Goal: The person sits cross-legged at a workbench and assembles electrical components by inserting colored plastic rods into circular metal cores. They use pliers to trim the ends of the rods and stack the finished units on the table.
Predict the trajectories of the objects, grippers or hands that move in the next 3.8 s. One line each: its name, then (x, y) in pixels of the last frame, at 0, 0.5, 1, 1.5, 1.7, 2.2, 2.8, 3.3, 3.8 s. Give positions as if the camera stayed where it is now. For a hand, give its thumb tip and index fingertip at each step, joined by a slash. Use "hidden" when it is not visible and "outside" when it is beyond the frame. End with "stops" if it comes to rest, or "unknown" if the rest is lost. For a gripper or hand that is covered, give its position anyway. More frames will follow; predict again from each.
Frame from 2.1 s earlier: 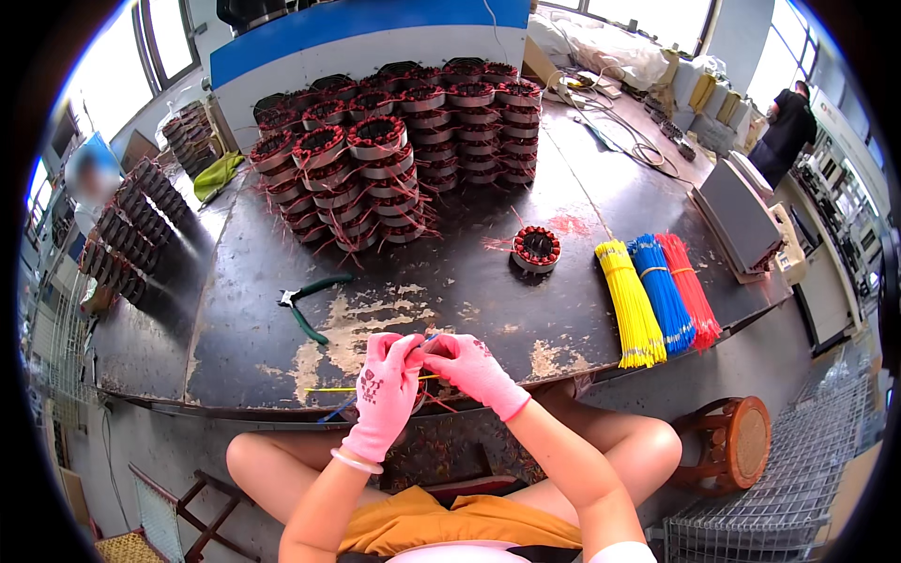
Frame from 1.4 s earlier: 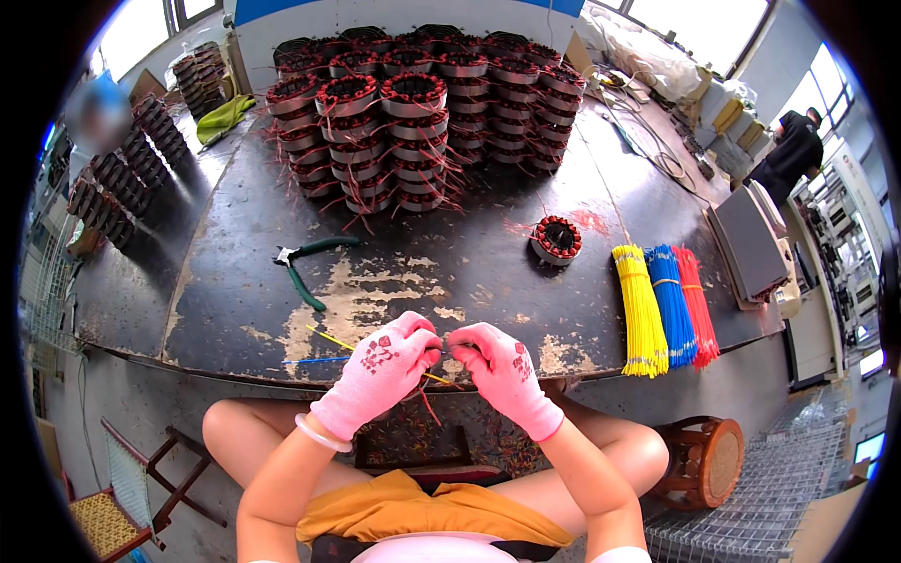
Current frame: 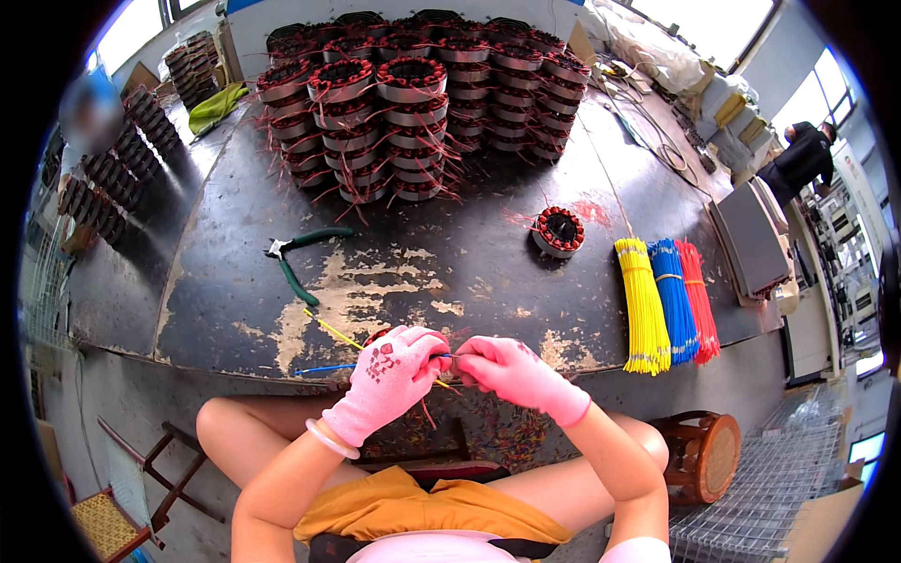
right hand: (461, 364)/(459, 371) (458, 351)/(466, 333) (465, 365)/(463, 351) (481, 342)/(487, 352) (474, 359)/(478, 355) (474, 372)/(482, 347) (462, 373)/(464, 351) (471, 358)/(471, 349) (473, 350)/(474, 350)

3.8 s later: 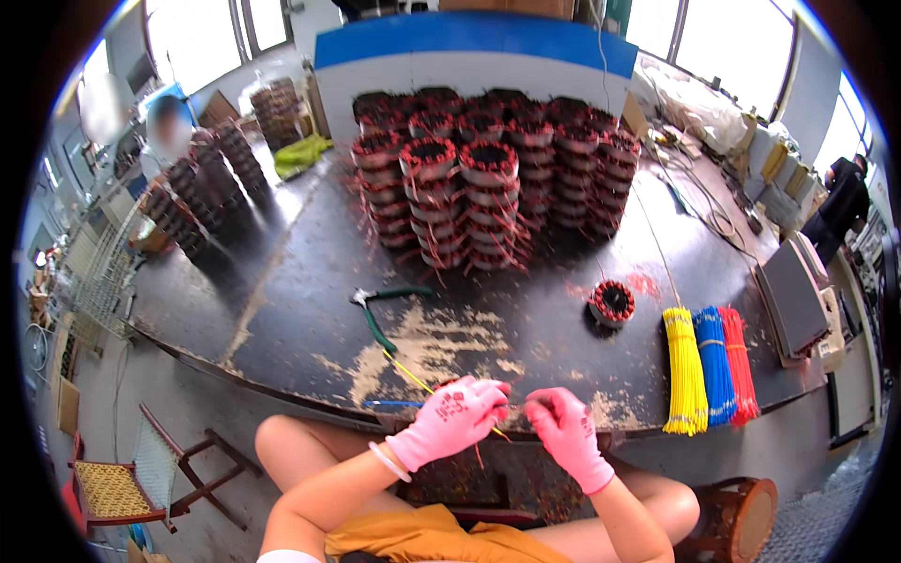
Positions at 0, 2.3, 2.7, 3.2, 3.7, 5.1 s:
round metal stator core with red windings: (453, 400) (455, 397) (457, 405) (460, 393) (465, 394) (483, 404)
thin blue plastic rod: (434, 405) (431, 388) (416, 397) hidden hidden hidden
left hand: (501, 414)/(500, 406) (501, 394)/(504, 372) (479, 389)/(487, 368) (482, 388)/(486, 363) (487, 390)/(489, 366) (509, 405)/(511, 370)

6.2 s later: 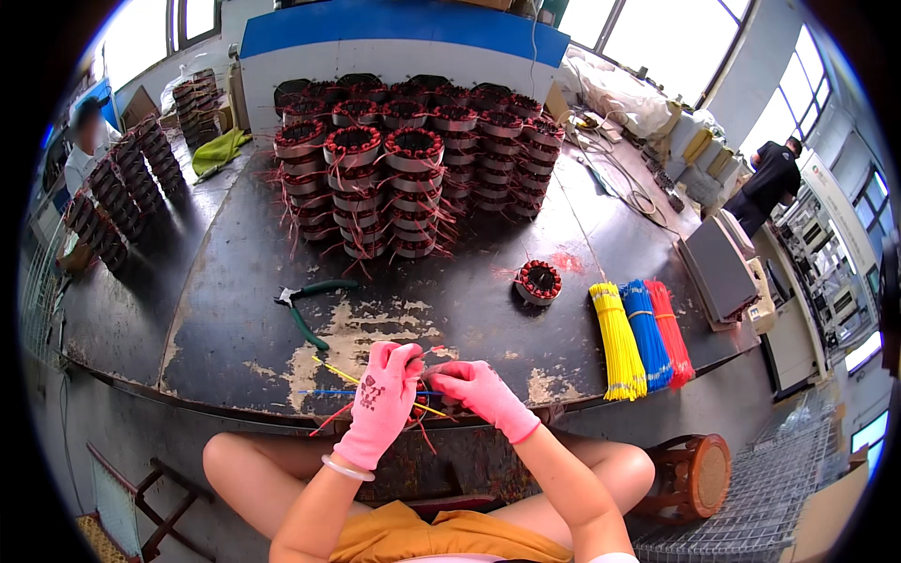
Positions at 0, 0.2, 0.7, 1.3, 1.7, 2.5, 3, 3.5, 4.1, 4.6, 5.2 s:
left hand: (411, 368)/(415, 348) (414, 370)/(416, 355) (422, 382)/(424, 374) (431, 391)/(432, 381) (432, 392)/(432, 385) (432, 393)/(433, 385) (432, 393)/(432, 388) (431, 397)/(433, 390) stops
right hand: (433, 377)/(427, 378) (431, 376)/(424, 370) (451, 379)/(448, 370) (440, 371)/(435, 370) (449, 395)/(444, 370) (441, 384)/(440, 383) (447, 393)/(441, 401) (444, 386)/(448, 390) (454, 396)/(453, 388) (487, 401)/(494, 402) (450, 396)/(446, 405)

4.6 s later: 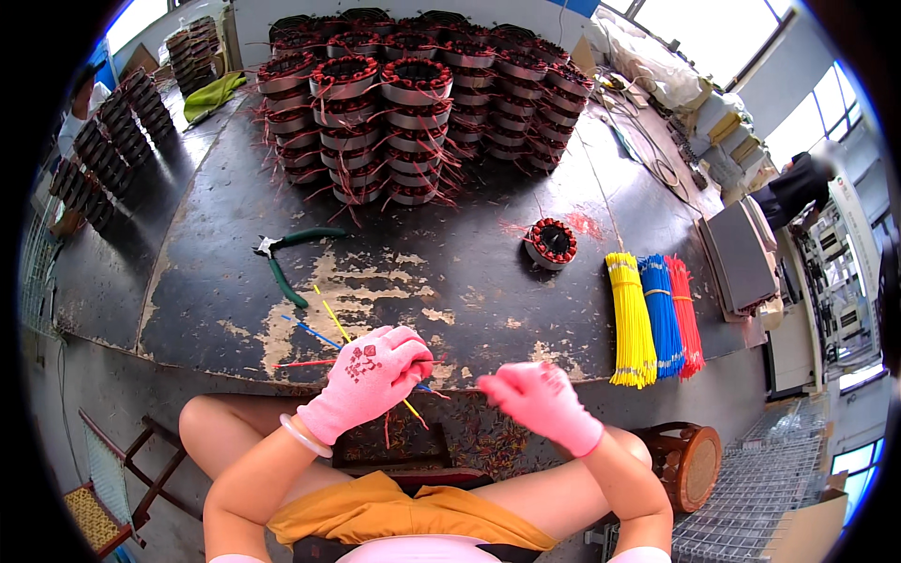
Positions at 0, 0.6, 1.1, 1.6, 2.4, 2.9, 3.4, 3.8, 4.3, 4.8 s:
round metal stator core with red windings: (391, 377) (390, 373) (388, 374) (389, 374) (387, 371) (384, 374) (386, 375) (396, 368) (377, 346) (373, 335)
green-handled cutting pliers: (284, 256) (284, 256) (284, 256) (284, 256) (284, 256) (284, 256) (284, 256) (320, 217) (497, 374) (467, 383)
thin blue plastic rod: (353, 353) (354, 353) (355, 354) (353, 351) (369, 353) (380, 355) (370, 338) (363, 325) (389, 339) (387, 328)
thin red plastic rod: (356, 362) (357, 362) (352, 361) (356, 359) (343, 362) (348, 356) (345, 354) (367, 354) (367, 338) (363, 325)
left hand: (417, 368)/(424, 363) (421, 371)/(424, 362) (419, 370)/(423, 361) (421, 367)/(420, 357) (405, 379)/(411, 339) (392, 430)/(416, 340) (414, 405)/(421, 343) (418, 397)/(421, 332) (391, 392)/(400, 319) (379, 381)/(401, 311)
right hand: (485, 375)/(492, 376) (443, 368)/(438, 376) (446, 355)/(433, 375) (448, 370)/(437, 352) (450, 363)/(424, 352) (448, 348)/(436, 315) (295, 290)/(326, 218) (348, 236)/(349, 229) (513, 383)/(481, 387) (467, 393)/(447, 405)

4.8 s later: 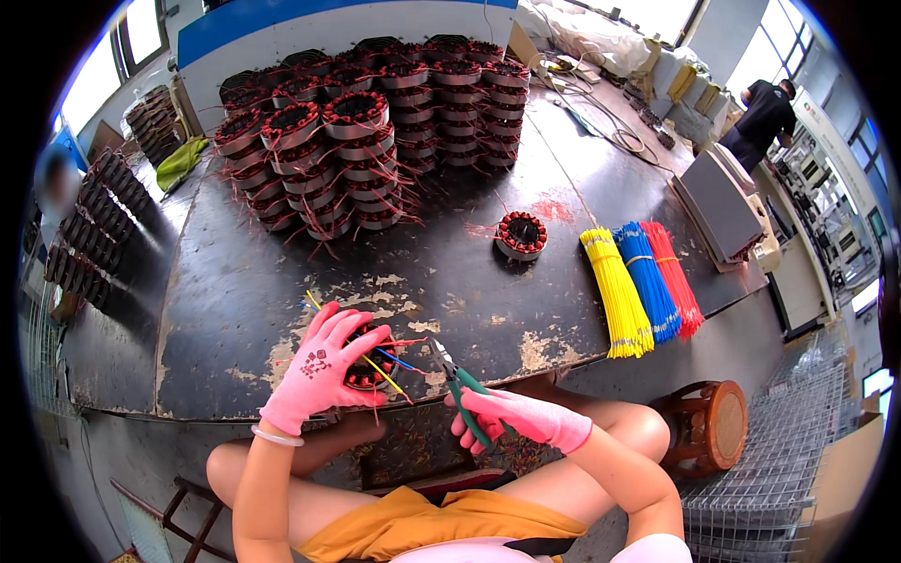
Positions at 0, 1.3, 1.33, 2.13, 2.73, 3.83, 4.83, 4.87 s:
round metal stator core with red windings: (366, 358) (363, 356) (363, 356) (362, 360) (362, 360) (352, 355) (209, 379) (208, 379)
green-handled cutting pliers: (460, 386) (454, 378) (453, 378) (456, 379) (448, 374) (434, 371) (277, 296) (277, 296)
thin blue plastic rod: (377, 349) (361, 341) (361, 341) (360, 341) (360, 343) (342, 336) hidden hidden
thin red plastic rod: (355, 350) (348, 353) (348, 353) (345, 367) (344, 370) (348, 386) (203, 394) (204, 393)
left hand: (381, 400)/(386, 331) (377, 394)/(360, 321) (377, 394)/(360, 321) (375, 396)/(349, 328) (373, 395)/(349, 329) (379, 381)/(321, 329) (225, 394)/(184, 360) (226, 394)/(185, 360)
right hand: (463, 395)/(449, 411) (456, 386)/(445, 397) (456, 385)/(444, 396) (461, 385)/(444, 401) (450, 379)/(439, 394) (433, 365)/(426, 392) (300, 358)/(296, 307) (319, 379)/(309, 328)

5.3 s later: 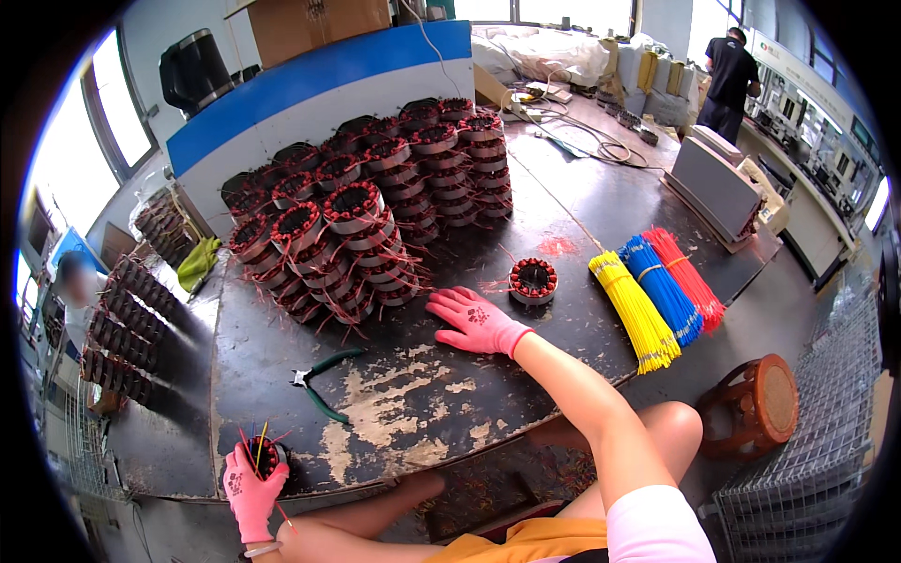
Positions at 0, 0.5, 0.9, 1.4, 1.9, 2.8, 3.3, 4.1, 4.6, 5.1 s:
round metal stator core with red windings: (265, 460) (243, 458) (203, 470) (198, 465) stops
round metal stator core with red windings: (532, 280) (532, 280) (532, 280) (528, 280) (438, 413) (419, 442) (416, 439) (418, 441) (418, 441) (374, 472)
thin blue plastic rod: hidden (233, 451) (190, 460) hidden hidden hidden hidden hidden hidden hidden
thin red plastic rod: (259, 474) (243, 480) (197, 478) hidden hidden hidden hidden hidden hidden hidden
left hand: (283, 472)/(238, 444) (265, 467)/(221, 449) (219, 478)/(181, 457) (245, 479)/(210, 446) (423, 467)/(400, 426) (436, 480)/(412, 452) (425, 471)/(406, 446) (401, 472)/(383, 443) (411, 483)/(391, 456) (398, 470)/(380, 457)
right hand: (438, 335)/(430, 303) (455, 408)/(437, 371) (455, 408)/(436, 373) (516, 308)/(513, 273) (428, 432)/(419, 422) (501, 269)/(514, 238) (514, 285)/(518, 252) (819, 478)/(803, 483) (597, 562)/(580, 552) (504, 477)/(509, 462)

